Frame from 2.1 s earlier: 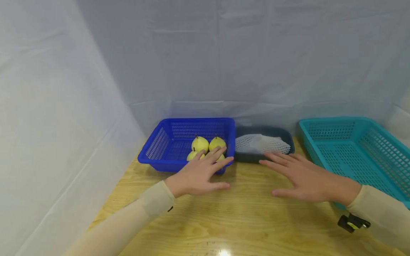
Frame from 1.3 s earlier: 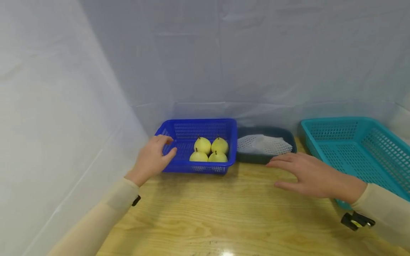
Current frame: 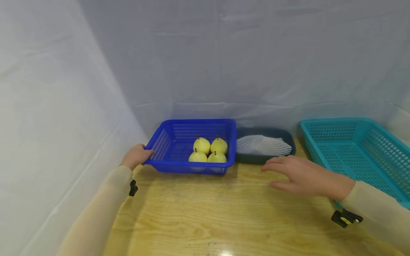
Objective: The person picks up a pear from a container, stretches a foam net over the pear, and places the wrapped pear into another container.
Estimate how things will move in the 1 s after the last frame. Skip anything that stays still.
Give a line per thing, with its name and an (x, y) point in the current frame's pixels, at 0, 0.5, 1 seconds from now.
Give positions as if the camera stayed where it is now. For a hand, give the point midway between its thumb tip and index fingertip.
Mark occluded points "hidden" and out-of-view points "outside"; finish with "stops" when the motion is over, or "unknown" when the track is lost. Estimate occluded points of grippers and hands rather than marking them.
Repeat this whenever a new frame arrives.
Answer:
right hand: (257, 176) (229, 159) (208, 149)

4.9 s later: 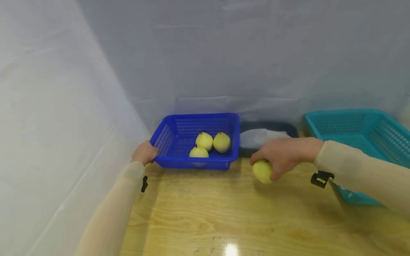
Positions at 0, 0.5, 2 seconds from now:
yellow-green pear: (263, 171) (267, 181) (268, 183)
left hand: (152, 153) (151, 152) (170, 134)
right hand: (254, 171) (257, 179) (263, 166)

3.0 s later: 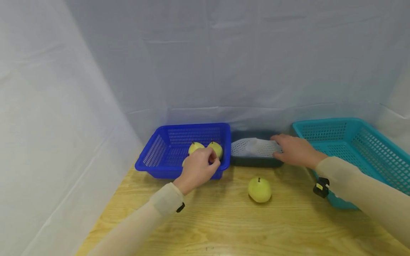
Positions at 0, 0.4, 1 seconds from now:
right hand: (265, 147) (264, 144) (264, 135)

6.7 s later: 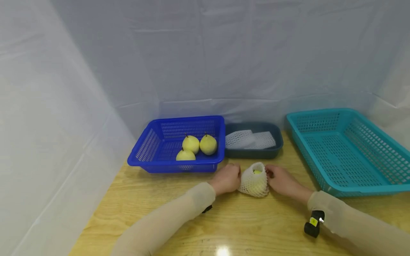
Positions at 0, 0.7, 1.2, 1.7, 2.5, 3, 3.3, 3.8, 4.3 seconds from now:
yellow-green pear: (256, 183) (255, 185) (255, 184) (254, 173) (253, 168) (257, 170) (258, 166) (258, 165) (256, 168)
white foam net sleeve: (254, 181) (255, 183) (255, 183) (254, 172) (253, 166) (257, 169) (258, 166) (258, 163) (256, 167)
left hand: (232, 175) (243, 179) (243, 179) (242, 171) (245, 169) (245, 168) (244, 166) (248, 165) (245, 166)
right hand: (258, 174) (254, 183) (249, 185) (248, 173) (249, 167) (250, 166) (250, 164) (250, 162) (253, 162)

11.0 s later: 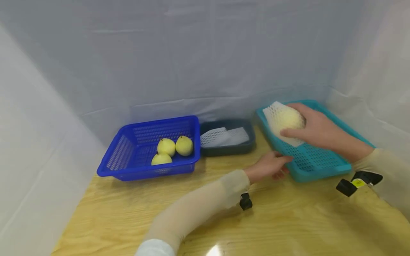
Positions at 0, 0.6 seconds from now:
yellow-green pear: (287, 122) (297, 107)
white foam net sleeve: (284, 123) (295, 108)
right hand: (275, 118) (285, 107)

